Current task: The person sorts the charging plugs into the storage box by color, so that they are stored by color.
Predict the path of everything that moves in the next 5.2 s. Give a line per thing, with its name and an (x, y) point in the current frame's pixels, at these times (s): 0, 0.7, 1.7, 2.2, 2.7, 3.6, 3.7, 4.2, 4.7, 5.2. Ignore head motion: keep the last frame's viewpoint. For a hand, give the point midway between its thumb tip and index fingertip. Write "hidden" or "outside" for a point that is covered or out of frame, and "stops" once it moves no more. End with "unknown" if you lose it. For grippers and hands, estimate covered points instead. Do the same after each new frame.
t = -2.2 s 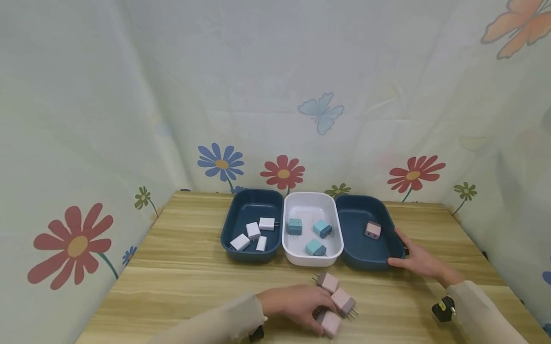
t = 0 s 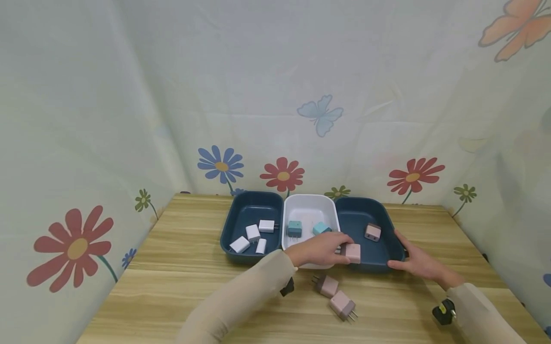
pink charging plug: (351, 252) (355, 244) (352, 233) (352, 230) (352, 227) (354, 233) stops
left hand: (345, 251) (347, 243) (345, 232) (344, 229) (344, 226) (335, 232) (334, 236) (329, 259) (329, 282) (327, 287)

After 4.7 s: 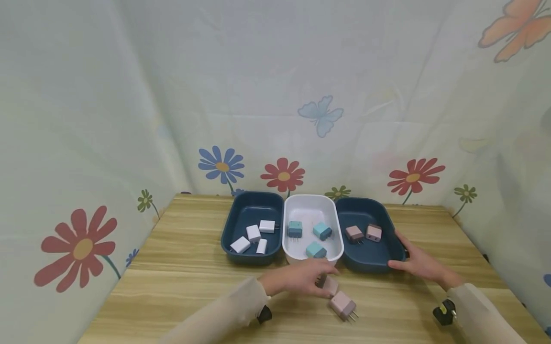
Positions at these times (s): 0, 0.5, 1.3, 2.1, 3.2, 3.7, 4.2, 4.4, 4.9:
pink charging plug: (329, 286) (329, 287) (326, 288) (329, 285) (349, 270) (353, 261) (359, 254) (361, 253) (363, 253)
left hand: (328, 282) (327, 287) (321, 287) (325, 284) (346, 268) (349, 258) (354, 251) (356, 250) (359, 250)

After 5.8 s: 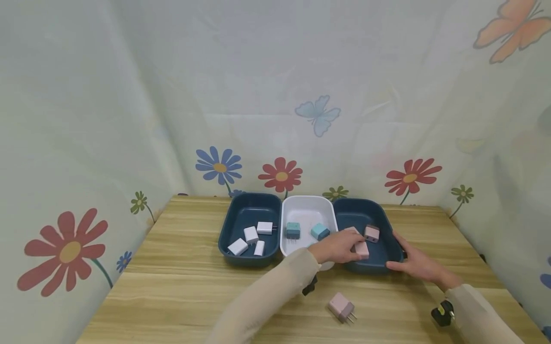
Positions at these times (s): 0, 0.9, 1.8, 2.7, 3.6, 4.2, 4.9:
left hand: (356, 247) (352, 242) (344, 269) (342, 293) (341, 299) (340, 307) (338, 305)

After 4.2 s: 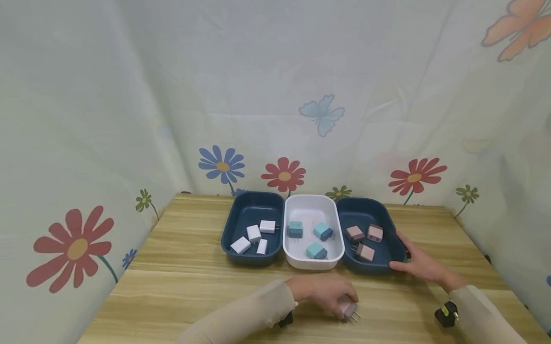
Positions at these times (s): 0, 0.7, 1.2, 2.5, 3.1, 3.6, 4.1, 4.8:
pink charging plug: (347, 308) (347, 307) (354, 290) (366, 247) (370, 250) (374, 251) (375, 253) (379, 253)
left hand: (342, 306) (340, 304) (349, 288) (362, 247) (363, 248) (367, 249) (369, 250) (372, 251)

